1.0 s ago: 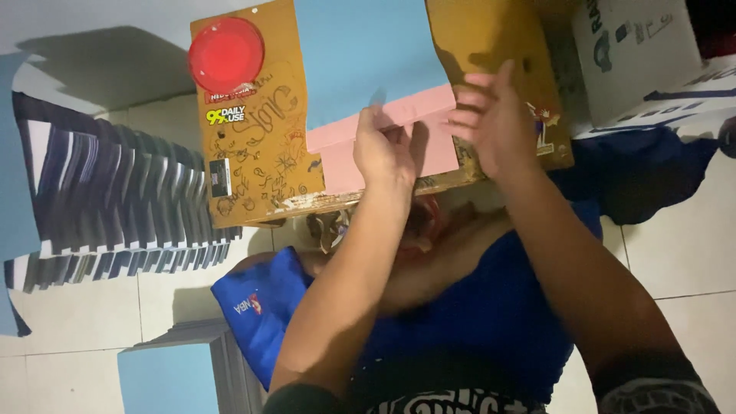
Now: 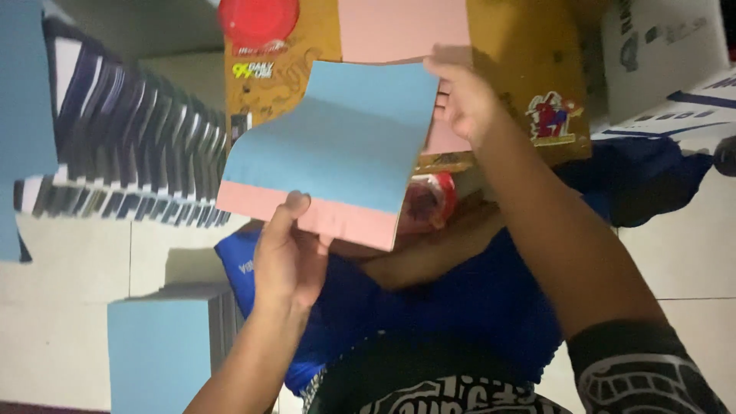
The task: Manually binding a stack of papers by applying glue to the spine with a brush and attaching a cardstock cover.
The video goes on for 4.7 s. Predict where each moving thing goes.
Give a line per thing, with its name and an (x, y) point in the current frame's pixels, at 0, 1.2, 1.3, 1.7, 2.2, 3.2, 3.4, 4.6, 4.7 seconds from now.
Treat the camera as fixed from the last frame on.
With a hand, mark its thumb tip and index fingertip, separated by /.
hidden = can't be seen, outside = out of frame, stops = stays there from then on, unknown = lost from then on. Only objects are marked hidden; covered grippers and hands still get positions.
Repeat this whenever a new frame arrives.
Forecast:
blue booklet with pink spine: (333, 153) (271, 322) (261, 324) (159, 370) (146, 382) (154, 369) (148, 373) (156, 372) (156, 372)
left hand: (307, 201)/(299, 209) (232, 388)/(235, 388) (230, 390)/(224, 413) outside outside outside outside outside outside
right hand: (423, 61)/(421, 69) (307, 291)/(302, 267) (300, 293)/(296, 271) (183, 318)/(166, 310) (179, 313)/(157, 295) (222, 287)/(174, 301) (223, 317)/(171, 300) (182, 330)/(187, 292) (182, 330)/(187, 291)

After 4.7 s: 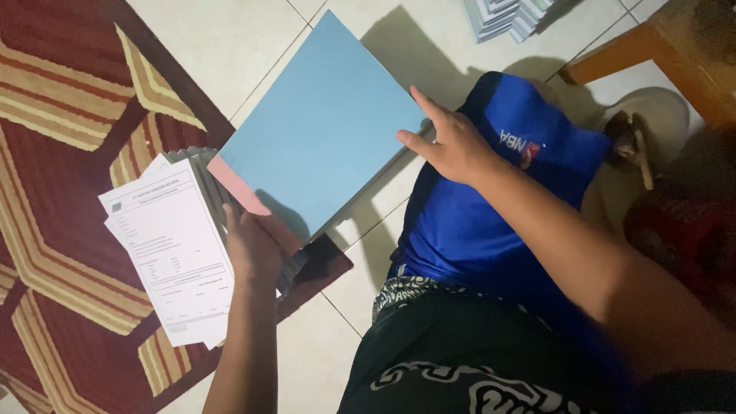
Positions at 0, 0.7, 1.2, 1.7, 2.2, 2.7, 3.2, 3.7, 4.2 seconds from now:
left hand: (224, 206)/(267, 197) (213, 182)/(252, 167) (191, 171)/(223, 163) (194, 166)/(235, 164) (193, 156)/(233, 157) (203, 154)/(243, 163) (204, 154)/(240, 163) (193, 158)/(235, 160) (204, 179)/(261, 185)
right hand: (398, 131)/(415, 88) (399, 131)/(414, 90) (400, 132)/(415, 90) (346, 45)/(370, 47) (330, 29)/(365, 47) (327, 24)/(356, 48) (331, 19)/(355, 50) (357, 16)/(365, 41) (358, 41)/(381, 36)

